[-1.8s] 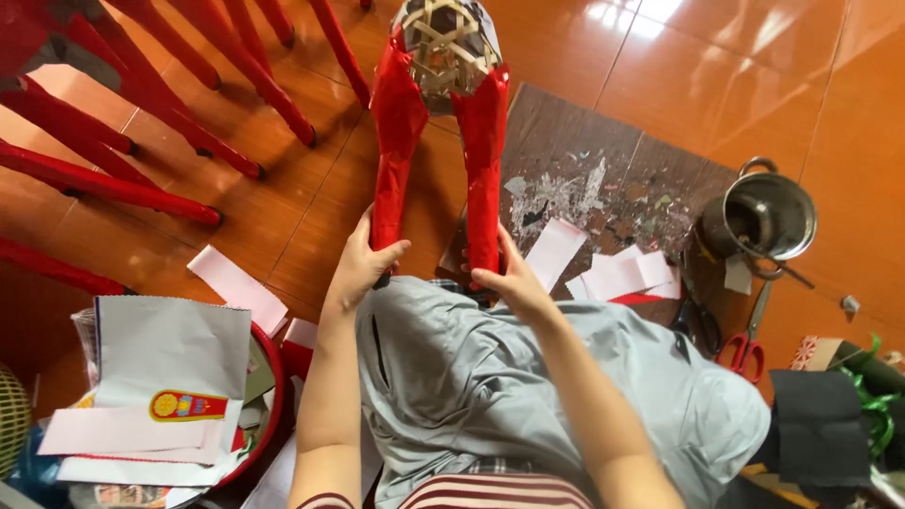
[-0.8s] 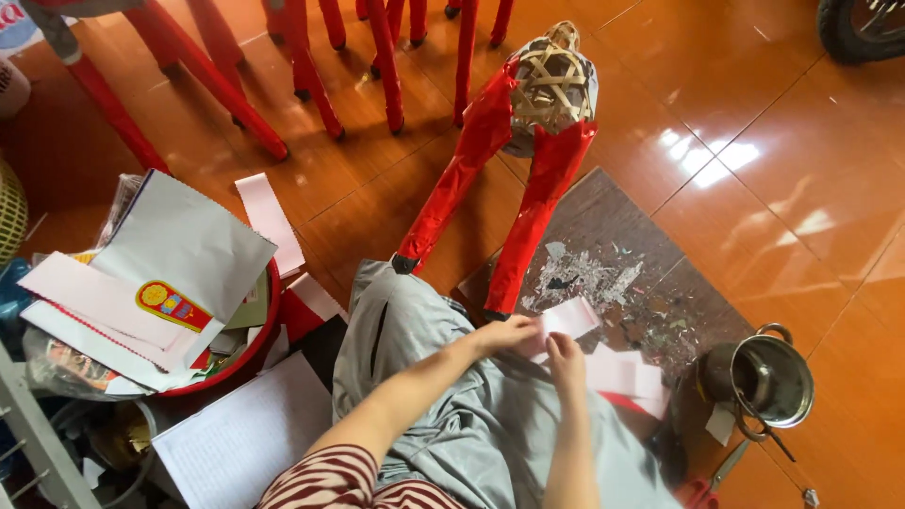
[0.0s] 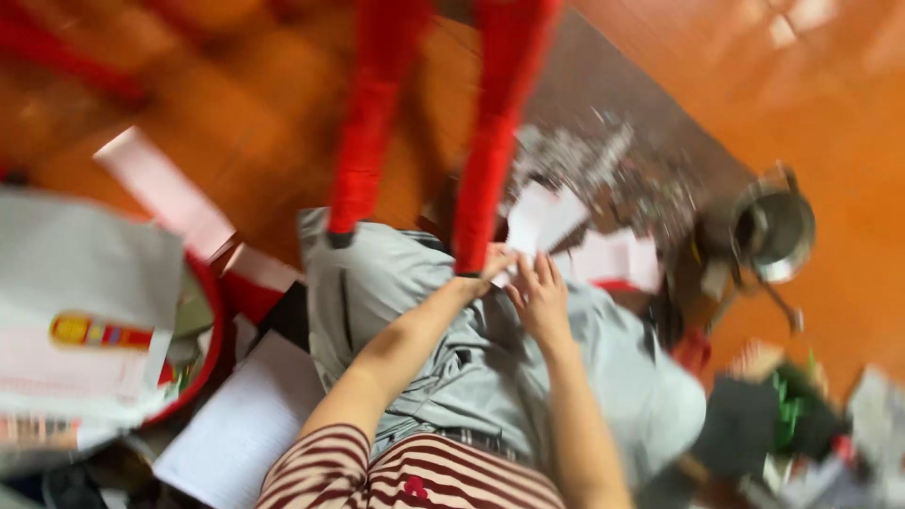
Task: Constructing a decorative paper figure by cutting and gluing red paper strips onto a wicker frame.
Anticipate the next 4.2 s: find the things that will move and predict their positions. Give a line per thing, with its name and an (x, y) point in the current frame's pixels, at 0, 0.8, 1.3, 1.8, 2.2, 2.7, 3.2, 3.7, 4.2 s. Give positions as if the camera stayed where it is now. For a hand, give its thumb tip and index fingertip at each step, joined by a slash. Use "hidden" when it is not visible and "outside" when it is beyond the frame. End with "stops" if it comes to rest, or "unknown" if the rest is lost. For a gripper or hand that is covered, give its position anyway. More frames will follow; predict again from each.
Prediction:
red paper strip with white back: (534, 226) (532, 231) (528, 226) (522, 232) (524, 233) (523, 233) (522, 230) (522, 232) (542, 244)
red paper strip with white back: (566, 215) (552, 222) (554, 221) (553, 227) (556, 228) (555, 225) (553, 223) (551, 222) (518, 227)
thin glue brush: (764, 287) (763, 238) (579, 238) (539, 261) (526, 315) (566, 247) (569, 217) (568, 207) (586, 260)
left hand: (519, 254)/(524, 258) (519, 262)/(527, 252) (510, 256)/(517, 248) (503, 264)/(510, 264) (502, 261)/(512, 265) (500, 261)/(510, 264) (501, 258)/(510, 261) (501, 259)/(510, 262) (519, 248)/(533, 250)
right hand: (511, 285)/(526, 255) (761, 286)/(766, 271) (591, 277)/(582, 259) (550, 318)/(548, 292) (539, 361)/(537, 344) (575, 297)/(570, 270) (563, 268)/(571, 241) (559, 259)/(562, 233) (557, 290)/(566, 267)

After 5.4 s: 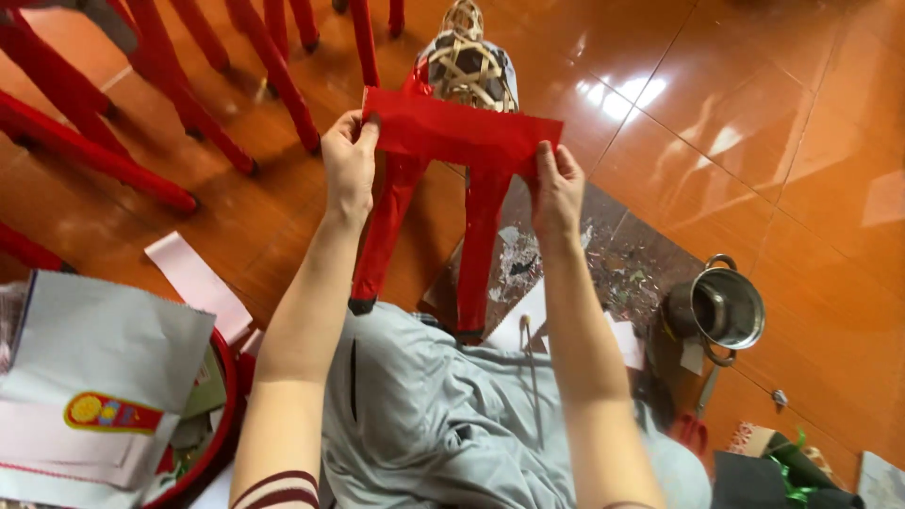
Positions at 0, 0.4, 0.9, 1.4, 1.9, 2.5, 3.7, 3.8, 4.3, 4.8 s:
wicker animal figure with red paper legs: (455, 153) (455, 153) (455, 130) (453, 130) (453, 129) (472, 132) stops
red paper strip with white back: (520, 317) (520, 317) (520, 317) (520, 317) (520, 317) (520, 317) (549, 324) (543, 325) (535, 317) (536, 313)
thin glue brush: (532, 370) (532, 370) hidden hidden hidden (561, 349) (675, 311) (717, 300) (785, 311) (751, 312)
left hand: (375, 112)/(385, 118) (378, 110)/(383, 110) (381, 100)/(419, 112) (385, 96)/(417, 105) (403, 109)/(426, 124) (479, 376)/(492, 374) (531, 331)/(530, 330) (529, 332)/(530, 334) (536, 330)/(539, 327) (538, 334)/(536, 324)
right hand: (549, 143)/(539, 142) (529, 141)/(521, 147) (520, 147)/(480, 154) (521, 152)/(519, 122) (526, 156)/(500, 135) (543, 384)/(562, 360) (687, 365)/(688, 357) (722, 355)/(726, 351) (770, 338)/(772, 335) (717, 338)/(714, 329)

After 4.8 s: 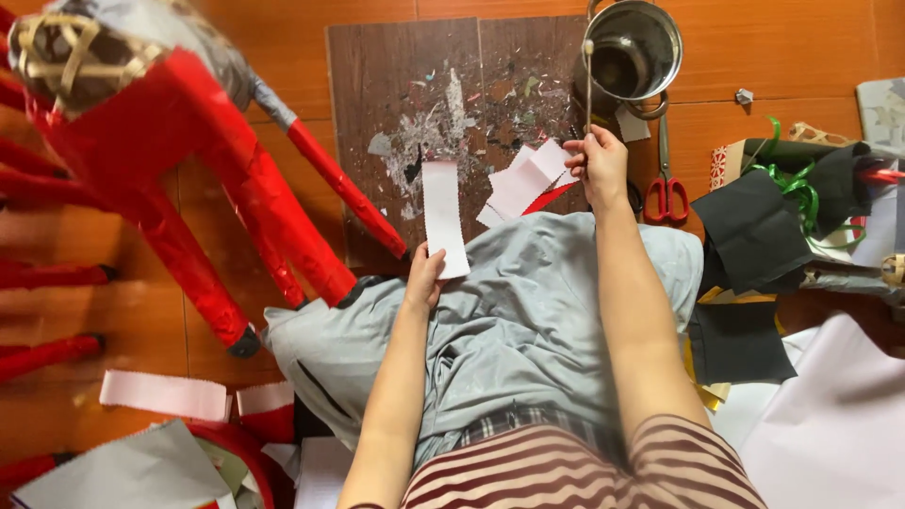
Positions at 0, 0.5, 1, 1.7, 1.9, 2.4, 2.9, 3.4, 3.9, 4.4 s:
red paper strip with white back: (444, 218) (437, 218) (432, 218) (430, 213) (434, 212) (436, 226) (439, 243) (437, 245) (424, 267) (431, 255)
thin glue brush: (588, 93) (463, 205) (461, 254) (499, 287) (467, 215) (459, 199) (601, 62) (593, 105) stops
left hand: (443, 249)/(439, 238) (442, 256)/(437, 240) (437, 257)/(449, 252) (430, 252)/(449, 249) (433, 251)/(448, 246) (435, 262)/(449, 255) (449, 268)/(458, 263) (446, 265)/(457, 257) (438, 274)/(446, 264) (436, 271)/(448, 272)
right hand: (589, 131)/(585, 122) (500, 239)/(488, 221) (494, 285)/(481, 270) (530, 320)/(525, 306) (505, 258)/(489, 234) (487, 244)/(472, 217) (579, 103)/(577, 106) (549, 181)/(535, 182) (471, 303)/(451, 303) (466, 295)/(462, 291)

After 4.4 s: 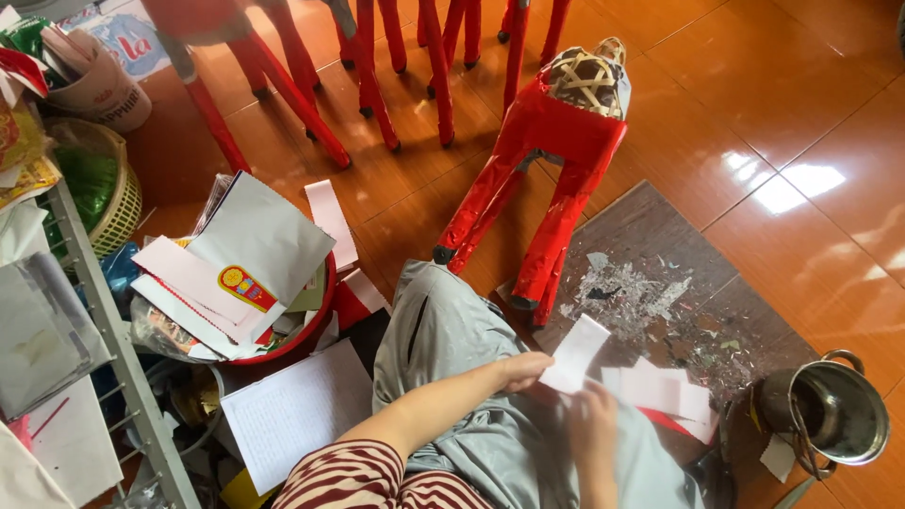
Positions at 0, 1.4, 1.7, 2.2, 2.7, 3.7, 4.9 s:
wicker animal figure with red paper legs: (568, 127) (568, 127) (568, 127) (568, 127) (544, 120) (544, 92) (521, 122)
red paper strip with white back: (567, 130) (567, 130) (567, 130) (567, 130) (535, 142) (532, 139) hidden
red paper strip with white back: (574, 353) (570, 131) (566, 96) (563, 108) (556, 115) (554, 109) hidden
left hand: (557, 365)/(561, 375) (477, 76)/(465, 47) (485, 51)/(501, 12) (489, 63)/(513, 36) (498, 72)/(517, 60) (498, 65)/(519, 56) (386, 204)/(405, 230)
right hand: (571, 402)/(573, 396) (665, 122)/(650, 127) (634, 87)/(606, 106) (619, 106)/(603, 137) (606, 119)/(603, 108) (601, 112)/(617, 96) (586, 357)/(597, 355)

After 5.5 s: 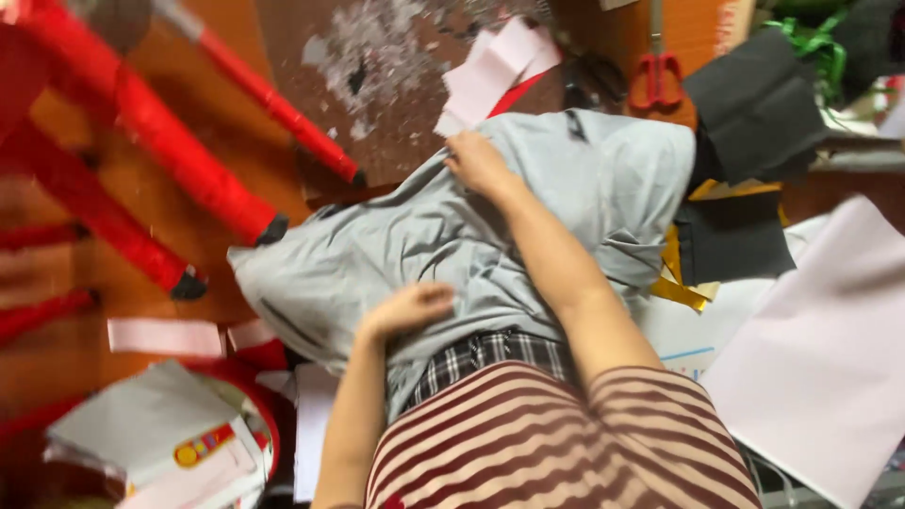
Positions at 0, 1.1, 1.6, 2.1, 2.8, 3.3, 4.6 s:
stack of pinkish-white paper strips: (165, 336) (165, 336) (165, 336) (175, 353) (264, 364) (429, 265) (446, 240)
left hand: (441, 290)/(445, 278) (271, 347)/(274, 342) (240, 320)/(215, 320) (222, 323)/(207, 323) (251, 391)/(211, 364) (417, 334)/(409, 322) outside
right hand: (446, 158)/(451, 145) (461, 147)/(462, 135) (458, 148)/(456, 139) (461, 152)/(460, 142) (388, 319)/(324, 276) (419, 223)/(395, 192) (421, 212)/(399, 189)

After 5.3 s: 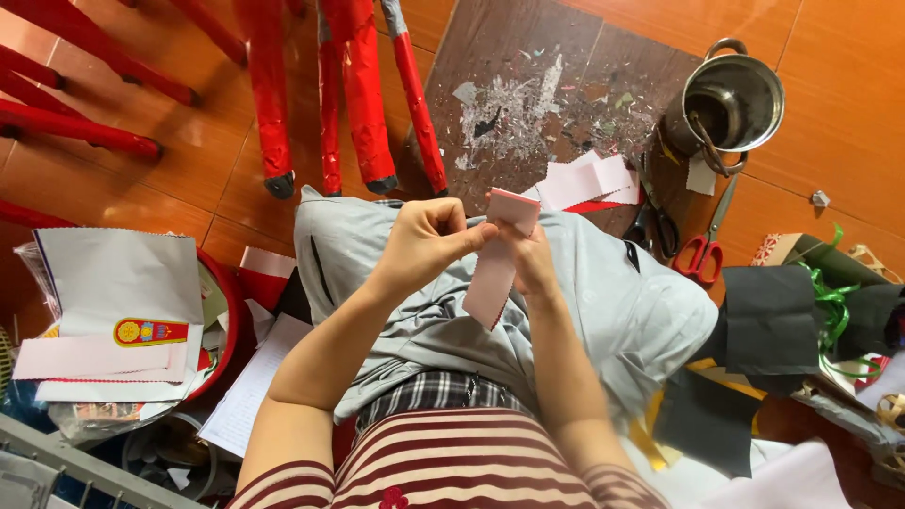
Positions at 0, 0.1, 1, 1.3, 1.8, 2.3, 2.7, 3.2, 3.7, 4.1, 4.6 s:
stack of pinkish-white paper strips: (501, 257) (500, 258) (478, 259) (436, 224) (424, 234) (424, 238) (442, 227) (448, 251) (449, 256) stops
left hand: (489, 230)/(453, 245) (486, 222)/(473, 231) (480, 203)/(493, 211) (435, 181)/(461, 175) (432, 200)/(453, 198) (441, 207)/(460, 207) (456, 212)/(472, 215) (456, 222)/(467, 230) (456, 224)/(467, 233) (457, 226)/(468, 223) (462, 224)/(473, 232)
right hand: (499, 221)/(493, 199) (498, 224)/(492, 200) (484, 235)/(475, 212) (484, 213)/(482, 194) (441, 194)/(431, 174) (447, 192)/(446, 186) (469, 190)/(469, 181) (668, 228)/(678, 217) (659, 240)/(676, 233) (656, 235)/(682, 233) (664, 243)/(687, 230)

